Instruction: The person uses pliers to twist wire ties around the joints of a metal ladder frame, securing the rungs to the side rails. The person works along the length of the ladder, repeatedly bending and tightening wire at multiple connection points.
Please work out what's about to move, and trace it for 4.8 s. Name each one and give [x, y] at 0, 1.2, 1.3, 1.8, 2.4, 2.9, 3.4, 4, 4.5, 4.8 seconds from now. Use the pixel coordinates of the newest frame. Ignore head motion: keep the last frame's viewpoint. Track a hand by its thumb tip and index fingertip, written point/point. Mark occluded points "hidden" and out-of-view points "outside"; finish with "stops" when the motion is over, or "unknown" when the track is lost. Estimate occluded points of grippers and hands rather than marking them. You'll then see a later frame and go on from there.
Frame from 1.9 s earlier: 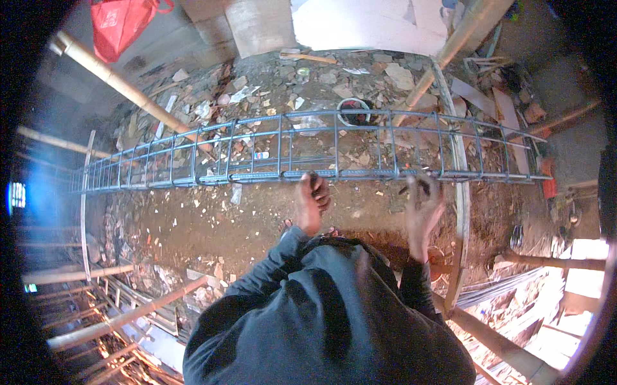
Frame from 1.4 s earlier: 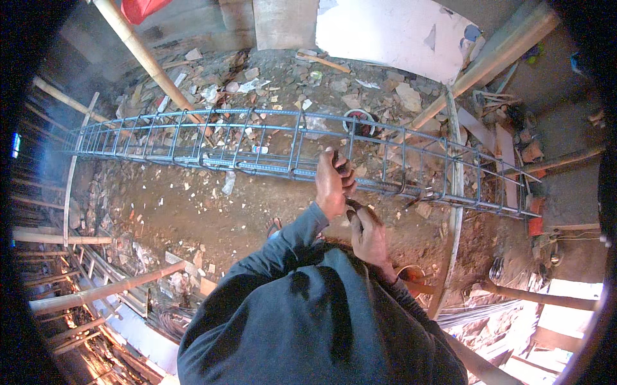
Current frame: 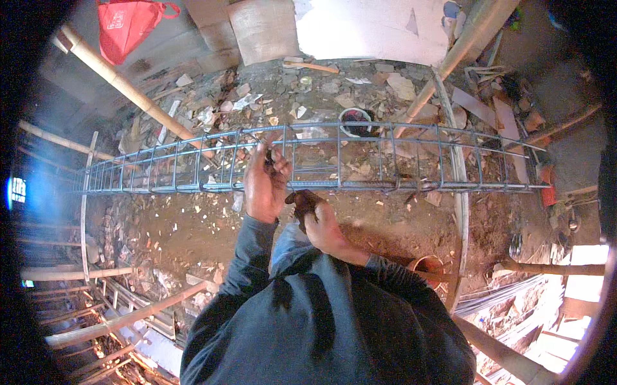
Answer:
thin tie wire: [281, 173] [290, 137] [292, 138] [295, 133] hidden hidden [296, 139] [296, 135] stops
left hand: [261, 145]/[272, 138] [290, 138]/[293, 140] [295, 141]/[298, 146] [297, 136]/[298, 144] [287, 142]/[286, 141] [286, 137]/[283, 135] [290, 143]/[294, 141] [295, 144]/[293, 148] [296, 144]/[295, 146] [283, 145]/[290, 144]
right hand: [302, 211]/[297, 203] [295, 121]/[294, 119] [296, 119]/[296, 117] [298, 119]/[302, 117] [294, 147]/[294, 138] [292, 141]/[293, 134] [304, 138]/[305, 121] [303, 137]/[303, 122] [298, 131]/[300, 129] [297, 129]/[298, 128]

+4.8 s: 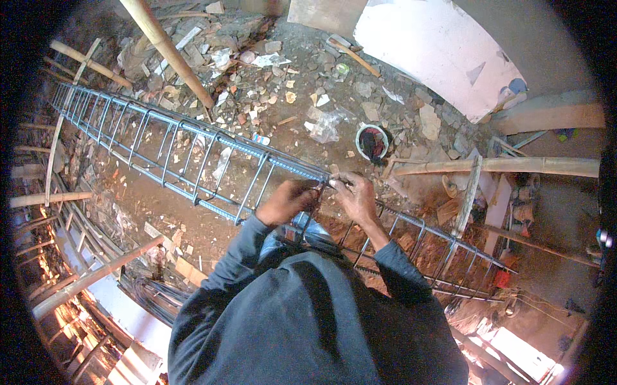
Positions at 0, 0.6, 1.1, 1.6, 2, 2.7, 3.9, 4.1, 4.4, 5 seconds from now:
metal pliers with dark and orange handles: [401, 259] [401, 259] [401, 259] [401, 259] [401, 259] [401, 259] [401, 259] [396, 255] [394, 257] [436, 309]
thin tie wire: [323, 185] [327, 178] [316, 162] [314, 166] [310, 159] hidden hidden hidden hidden hidden
left hand: [310, 194]/[316, 190] [321, 175]/[320, 174] [316, 164]/[321, 150] [301, 180]/[316, 165] [303, 169]/[308, 160] [310, 158]/[310, 145] [308, 144]/[314, 142] [308, 155]/[308, 145] [310, 155]/[312, 146] [310, 168]/[312, 156]
right hand: [333, 183]/[334, 179] [337, 184]/[337, 179] [330, 183]/[326, 176] [323, 173]/[324, 163] [321, 171]/[330, 164] [352, 250]/[357, 246] [387, 276]/[400, 283] [389, 269]/[403, 274] [393, 273]/[396, 273] [443, 303]/[451, 307]

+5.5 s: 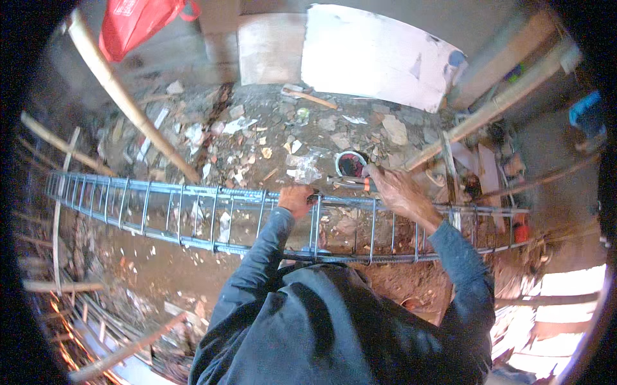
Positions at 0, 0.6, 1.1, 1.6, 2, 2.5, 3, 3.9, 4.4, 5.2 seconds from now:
metal pliers with dark and orange handles: [357, 182] [338, 178] [327, 173] [326, 170] [327, 168] [325, 163] [341, 163] [367, 176] [369, 182] [365, 168]
left hand: [316, 203]/[311, 197] [322, 205]/[317, 203] [322, 204]/[318, 203] [323, 208]/[318, 203] [321, 205]/[317, 202] [318, 210]/[316, 205] [336, 206]/[327, 168] [357, 199]/[357, 173] [371, 205]/[366, 179] [373, 181]/[369, 182]
right hand: [381, 189]/[369, 171] [370, 180]/[365, 179] [362, 176]/[356, 170] [367, 169]/[349, 162] [361, 166]/[344, 160] [352, 167]/[348, 163] [351, 188]/[358, 180] [358, 177]/[359, 169] [380, 192]/[376, 178] [393, 183]/[396, 178]

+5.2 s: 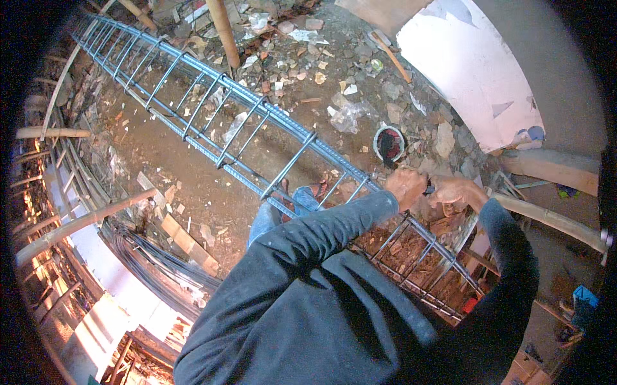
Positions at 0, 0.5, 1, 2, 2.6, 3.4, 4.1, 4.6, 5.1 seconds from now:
metal pliers with dark and orange handles: [427, 188] [425, 190] [420, 163] [412, 151] [409, 156] [414, 163] [401, 155] [405, 159] [415, 156]
left hand: [415, 192]/[411, 190] [414, 194]/[411, 192] [418, 186]/[403, 172] [415, 178]/[415, 162] [412, 180]/[414, 159] [414, 187]/[405, 178] [414, 140]/[412, 143] [416, 160]/[407, 159] [416, 177]/[400, 166]
right hand: [430, 207]/[434, 203] [427, 210]/[433, 199] [429, 168]/[424, 146] [419, 167]/[419, 152] [418, 165]/[415, 147] [427, 165]/[417, 140] [418, 159]/[414, 139] [418, 171]/[419, 148] [430, 169]/[425, 144]

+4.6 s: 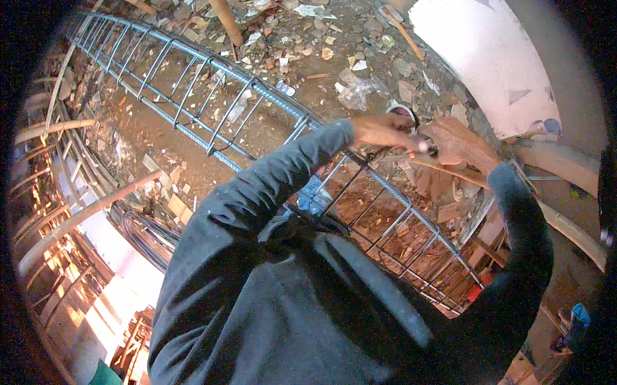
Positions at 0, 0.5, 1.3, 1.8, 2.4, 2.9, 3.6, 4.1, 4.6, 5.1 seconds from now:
metal pliers with dark and orange handles: [410, 144] [422, 141] [405, 139] [425, 148] [418, 156] [418, 206] [338, 259] [328, 294] [328, 326] [312, 333]
left hand: [420, 149]/[412, 144] [422, 164]/[405, 151] [424, 167]/[422, 154] [425, 179]/[408, 159] [411, 182]/[405, 169] [424, 226]/[412, 221] [336, 264]/[343, 261] [344, 299]/[333, 298] [328, 325]/[327, 325] [319, 303]/[318, 298]
right hand: [424, 158]/[427, 133] [438, 157]/[434, 129] [428, 129]/[424, 123] [447, 167]/[449, 150] [428, 171]/[434, 161] [419, 227]/[436, 226] [320, 287]/[320, 269] [308, 305]/[311, 294] [308, 331]/[314, 322] [298, 336]/[305, 331]

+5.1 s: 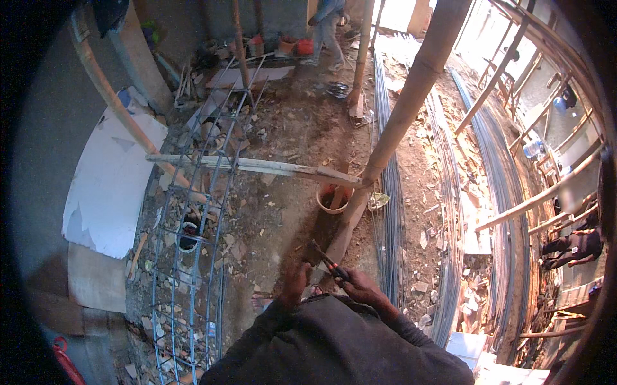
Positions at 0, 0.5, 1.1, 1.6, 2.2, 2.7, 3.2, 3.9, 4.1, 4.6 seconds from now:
metal pliers with dark and orange handles: [331, 265] [309, 257] [312, 256] [303, 260] [307, 261] [318, 262] [307, 266] [306, 242] [289, 193] [223, 198]
left hand: [308, 263]/[310, 262] [282, 246]/[286, 248] [284, 232]/[288, 233] [273, 236]/[276, 239] [280, 236]/[280, 241] [289, 234]/[289, 240] [268, 246]/[273, 253] [250, 283]/[257, 285] [252, 293]/[256, 293] [227, 302]/[230, 299]
right hand: [335, 283]/[335, 271] [319, 278]/[311, 267] [321, 284]/[314, 259] [309, 284]/[302, 263] [320, 282]/[313, 269] [330, 286]/[322, 273] [323, 285]/[314, 274] [311, 253]/[303, 240] [291, 221]/[286, 210] [222, 211]/[221, 205]

